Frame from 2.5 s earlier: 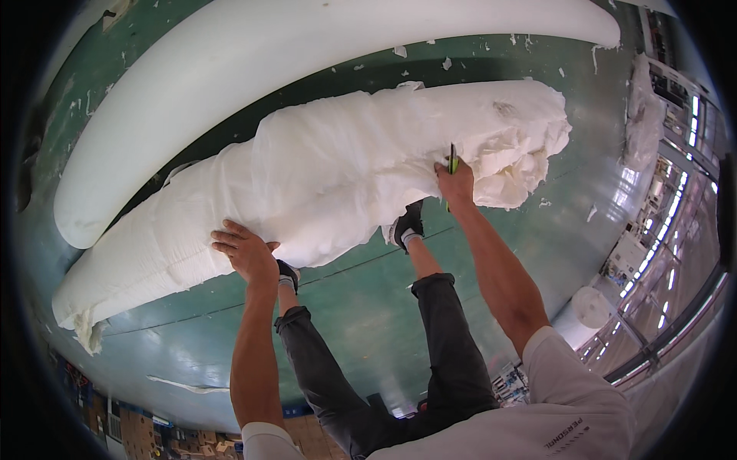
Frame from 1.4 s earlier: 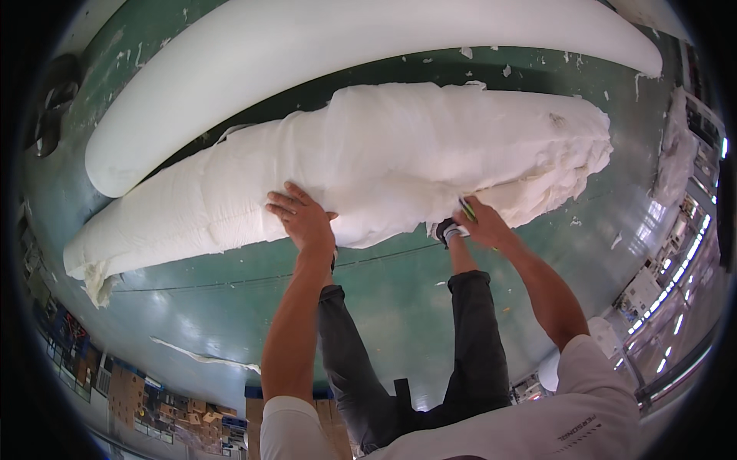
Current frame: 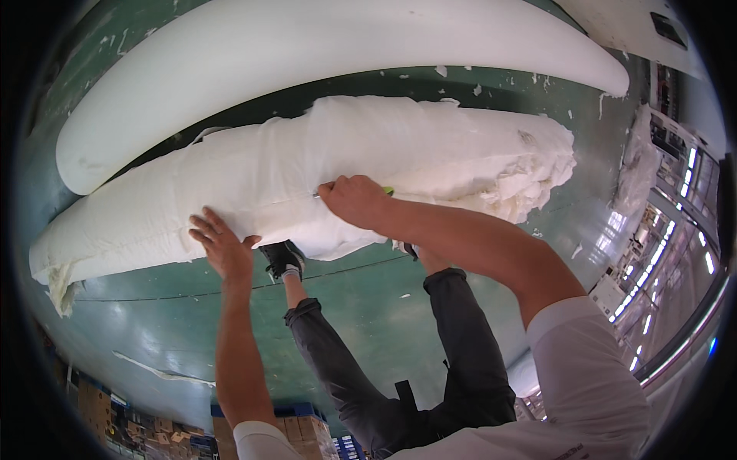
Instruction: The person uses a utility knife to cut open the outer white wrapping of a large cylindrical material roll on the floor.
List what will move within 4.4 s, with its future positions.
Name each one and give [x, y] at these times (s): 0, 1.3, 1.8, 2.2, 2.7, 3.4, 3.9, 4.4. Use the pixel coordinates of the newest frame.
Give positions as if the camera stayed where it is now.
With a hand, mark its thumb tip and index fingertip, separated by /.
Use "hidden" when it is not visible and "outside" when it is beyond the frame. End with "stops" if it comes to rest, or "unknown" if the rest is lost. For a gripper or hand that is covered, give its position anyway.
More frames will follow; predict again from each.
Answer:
green utility knife: [351, 193] [437, 225] [455, 169] [456, 175] [420, 206] [399, 180] [541, 179] [374, 184]
white outer wrapping of the roll: [322, 178] [357, 175] [350, 176] [348, 175] [342, 178] [326, 180] [321, 184] [312, 180]
right hand: [338, 202]/[336, 191] [432, 228]/[435, 222] [437, 165]/[446, 167] [441, 174]/[445, 179] [406, 216]/[412, 209] [408, 187]/[408, 179] [541, 185]/[544, 174] [389, 192]/[384, 182]

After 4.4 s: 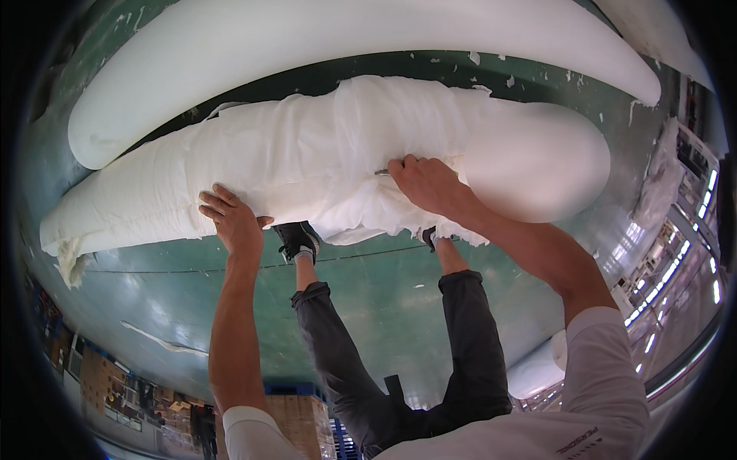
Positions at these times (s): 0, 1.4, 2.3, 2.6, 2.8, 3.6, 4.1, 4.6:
green utility knife: [394, 171] [445, 172] [427, 186] [435, 166] [434, 164] [336, 182] stops
white outer wrapping of the roll: [328, 163] [338, 161] [328, 163] [327, 162] [321, 164] [284, 171] [289, 169] [296, 168]
right hand: [410, 181]/[405, 170] [419, 170]/[443, 167] [411, 193]/[421, 188] [419, 167]/[436, 163] [415, 167]/[419, 173] [356, 194]/[351, 182] stops

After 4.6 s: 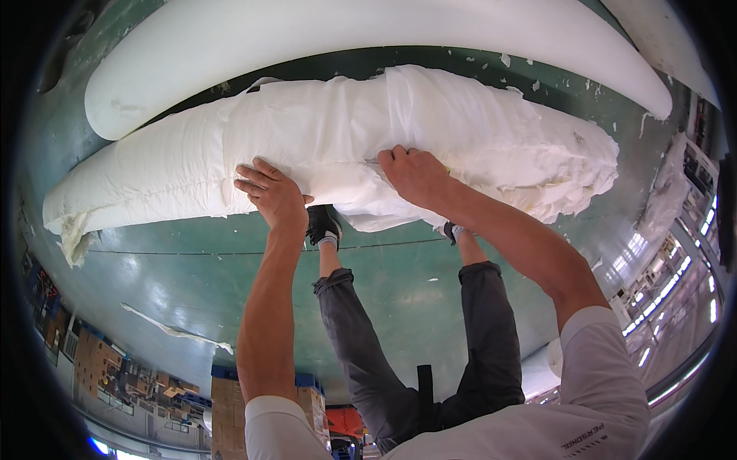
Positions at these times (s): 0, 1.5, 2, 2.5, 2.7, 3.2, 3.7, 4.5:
green utility knife: [382, 162] [445, 193] [463, 164] [226, 193] [218, 184] [217, 182] [305, 175] [499, 175]
white outer wrapping of the roll: [342, 147] [337, 151] [339, 147] [217, 166] [196, 167] [193, 167] [277, 150] [336, 152]
left hand: [305, 198]/[252, 161] [309, 202]/[255, 166] [318, 194]/[266, 155] [193, 203]/[155, 176] [199, 202]/[160, 171] [199, 204]/[160, 172] [193, 207]/[156, 174] [183, 210]/[150, 175]
right hand: [399, 174]/[396, 160] [427, 191]/[440, 185] [447, 163]/[454, 165] [239, 203]/[237, 192] [229, 192]/[223, 181] [226, 195]/[222, 184] [296, 184]/[294, 172] [482, 179]/[492, 175]

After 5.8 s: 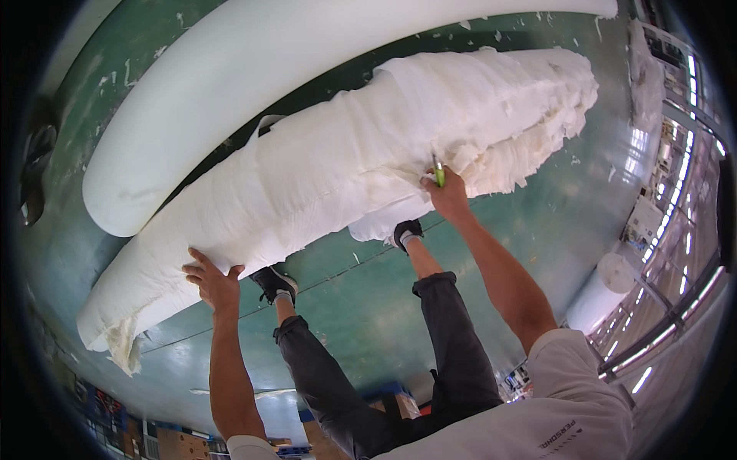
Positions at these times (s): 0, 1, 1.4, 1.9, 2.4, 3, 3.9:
green utility knife: [439, 174] [440, 226] [313, 208] [312, 208] [324, 204] [535, 120] [433, 165]
white outer wrapping of the roll: [346, 164] [320, 174] [277, 194] [276, 195] [311, 177] [334, 168] [302, 184]
right hand: [424, 179]/[433, 172] [438, 236]/[437, 221] [331, 216]/[325, 204] [330, 213]/[322, 202] [320, 214]/[316, 205] [522, 134]/[522, 126] [405, 180]/[421, 171]

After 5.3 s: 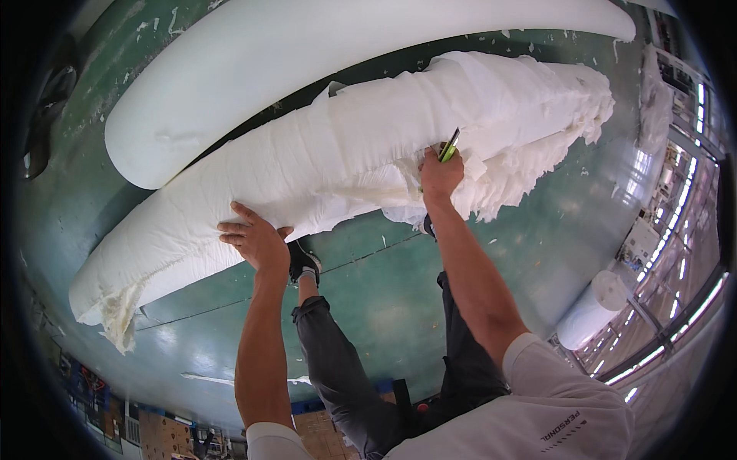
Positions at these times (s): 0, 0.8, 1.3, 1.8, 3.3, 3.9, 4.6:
green utility knife: [449, 148] [424, 158] [389, 195] [331, 190] [375, 211] [370, 236] [236, 236]
white outer wrapping of the roll: [351, 159] [341, 165] [323, 171] [300, 179] [314, 176] [308, 179] [223, 219]
left hand: [284, 235]/[229, 210] [283, 234]/[228, 210] [285, 233]/[229, 210] [289, 230]/[233, 208] [287, 230]/[233, 207] [283, 229]/[230, 206] [210, 271]/[159, 252]
right hand: [425, 151]/[434, 153] [406, 163]/[411, 163] [379, 210]/[385, 195] [351, 198]/[339, 187] [363, 215]/[371, 206] [366, 236]/[371, 224] [252, 241]/[245, 234]

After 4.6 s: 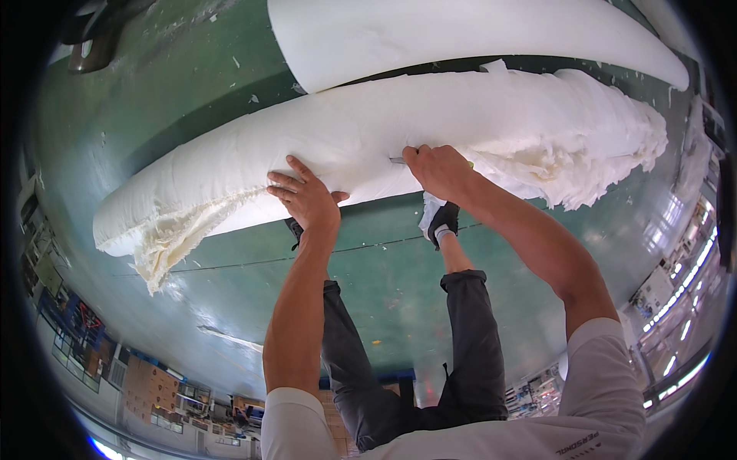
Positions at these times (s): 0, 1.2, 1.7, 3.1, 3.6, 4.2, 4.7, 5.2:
green utility knife: [408, 161] [413, 161] [470, 154] [509, 192] [524, 154] [483, 163] [437, 160] [429, 158]
white outer wrapping of the roll: [397, 140] [400, 137] [450, 134] [449, 131] [439, 132] [439, 132] [417, 134] [414, 133]
left hand: [342, 197]/[286, 160] [343, 197]/[286, 159] [332, 200]/[279, 162] [331, 199]/[279, 160] [328, 202]/[278, 163] [334, 201]/[279, 162] stops
right hand: [425, 170]/[422, 160] [414, 168]/[415, 162] [461, 160]/[459, 154] [503, 191]/[509, 176] [506, 150]/[509, 154] [481, 175]/[488, 165] [451, 170]/[446, 158] [440, 168]/[440, 160]

